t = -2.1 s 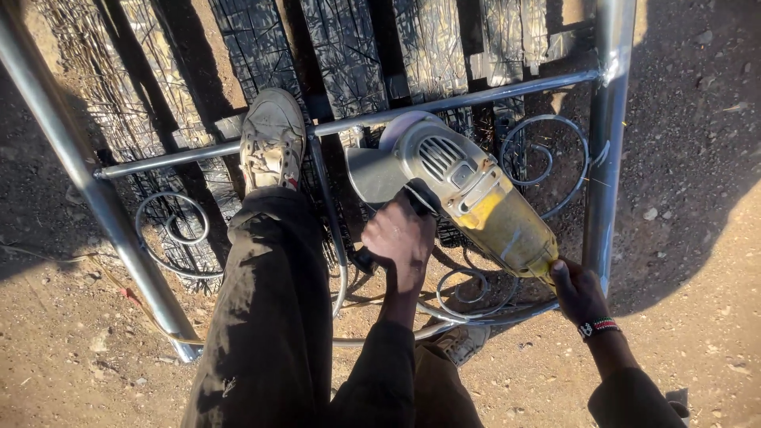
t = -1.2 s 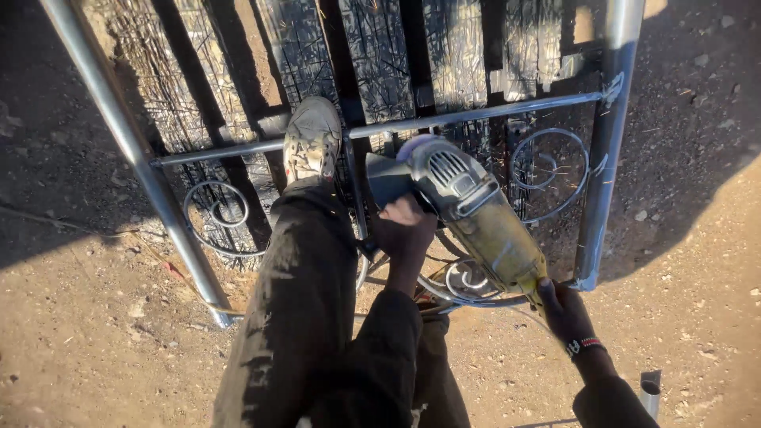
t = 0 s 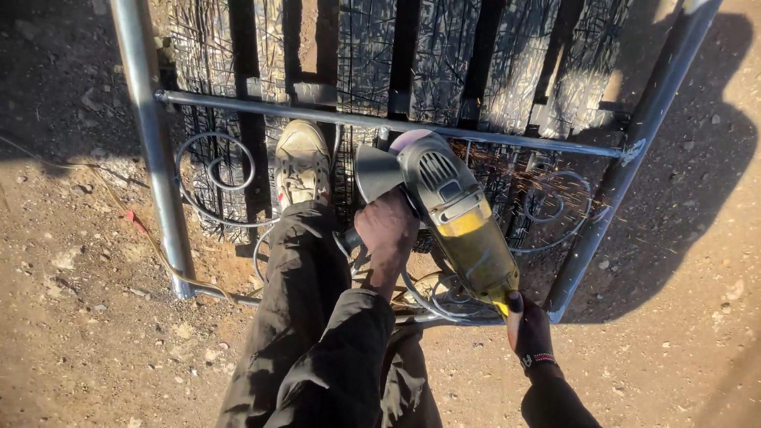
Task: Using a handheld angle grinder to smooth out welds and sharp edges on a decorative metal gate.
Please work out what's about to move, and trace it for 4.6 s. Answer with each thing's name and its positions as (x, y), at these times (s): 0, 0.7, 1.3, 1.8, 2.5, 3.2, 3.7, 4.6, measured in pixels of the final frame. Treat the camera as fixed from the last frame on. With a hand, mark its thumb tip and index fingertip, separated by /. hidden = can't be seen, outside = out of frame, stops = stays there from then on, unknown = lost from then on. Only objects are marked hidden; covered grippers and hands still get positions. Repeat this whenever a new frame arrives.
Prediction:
yellow and grey angle grinder: (454, 212) (459, 219) (460, 218) (460, 230) (452, 245) (473, 205) (469, 208) (428, 214)
left hand: (400, 204)/(395, 218) (404, 218)/(405, 219) (420, 201)/(405, 218) (428, 198)/(427, 211) (408, 216)/(395, 227) (411, 218)/(405, 224) (412, 229)/(410, 231) (381, 205)/(367, 200)
right hand: (515, 290)/(502, 305) (498, 294)/(494, 300) (501, 297)/(490, 323) (487, 305)/(462, 315) (498, 327)/(481, 349) (572, 254)/(572, 272) (570, 272)/(569, 288) (480, 292)/(466, 303)

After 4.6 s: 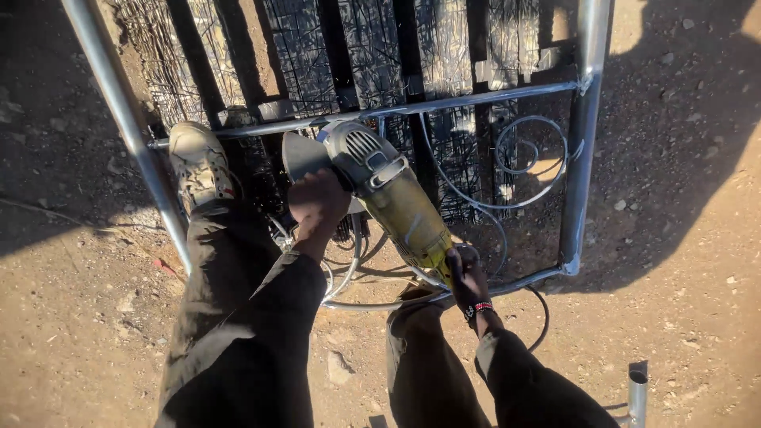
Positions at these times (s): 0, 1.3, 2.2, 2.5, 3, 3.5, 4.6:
yellow and grey angle grinder: (386, 187) (385, 185) (378, 197) (387, 196) (374, 205) (368, 185) (367, 165)
left hand: (341, 188)/(329, 187) (336, 211)/(339, 211) (337, 153)/(344, 166) (362, 165)/(359, 171) (328, 171)/(330, 186) (305, 160)/(308, 176) (328, 186)/(327, 207)
right hand: (451, 248)/(449, 264) (451, 233)/(460, 252) (426, 268)/(410, 291) (431, 257)/(398, 281) (426, 267)/(411, 299) (429, 258)/(426, 289) (444, 188)/(463, 203)

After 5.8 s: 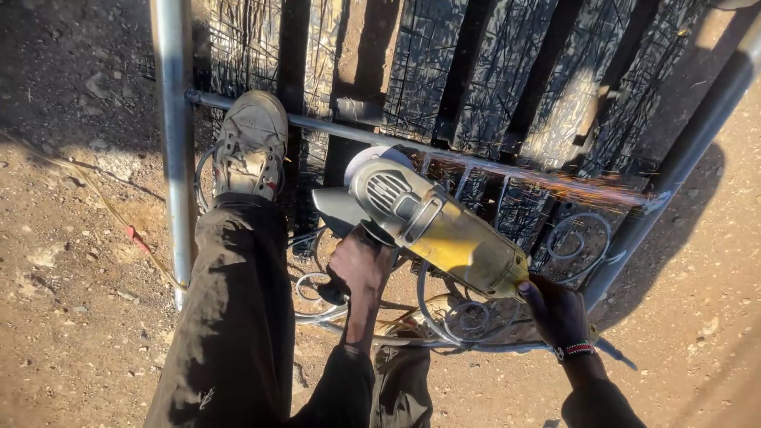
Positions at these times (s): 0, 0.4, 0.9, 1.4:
yellow and grey angle grinder: (435, 226) (424, 223) (431, 228) (450, 218)
left hand: (376, 248)/(370, 252) (366, 249)/(361, 248) (369, 249)/(368, 252) (395, 236)/(388, 247)
right hand: (520, 283)/(518, 281) (510, 283)/(507, 278) (515, 279)/(520, 270) (540, 284)/(533, 284)

